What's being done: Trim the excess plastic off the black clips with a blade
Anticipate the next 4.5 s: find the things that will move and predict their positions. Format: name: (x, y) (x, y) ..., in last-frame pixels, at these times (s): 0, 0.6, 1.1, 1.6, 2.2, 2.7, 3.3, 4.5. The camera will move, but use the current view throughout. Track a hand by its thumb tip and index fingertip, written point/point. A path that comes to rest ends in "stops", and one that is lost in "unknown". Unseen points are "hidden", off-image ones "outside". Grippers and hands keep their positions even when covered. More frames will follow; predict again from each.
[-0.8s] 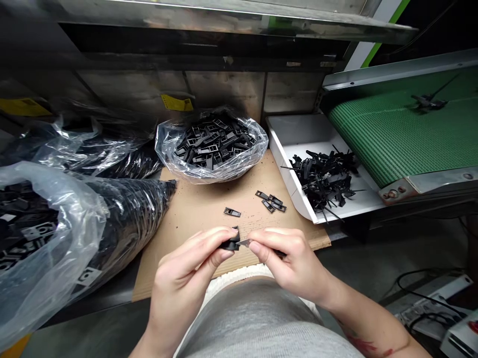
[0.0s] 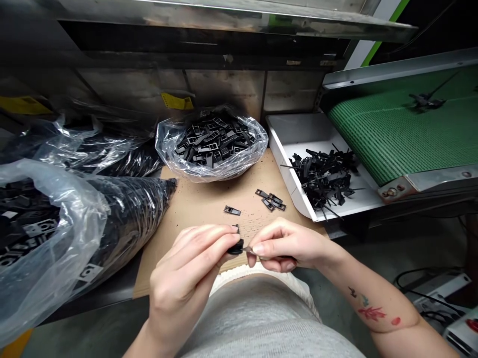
small metal trimming blade: (251, 250) (261, 227) (256, 232) (255, 251) (251, 219) (257, 227) (258, 232) (279, 213)
black plastic clip: (235, 245) (238, 233) (240, 233) (239, 236) hidden hidden hidden hidden
black plastic clip: hidden hidden hidden hidden (236, 234) (236, 234) (238, 234) (234, 244)
left hand: (225, 253)/(240, 245) (227, 241)/(239, 226) (228, 243)/(244, 231) (230, 242)/(240, 230) unknown
right hand: (253, 253)/(252, 269) (265, 230)/(260, 243) (257, 237)/(263, 256) (255, 249)/(252, 264) (241, 228)/(236, 220) (252, 233)/(245, 233) (247, 238)/(240, 230) (282, 220)/(273, 210)

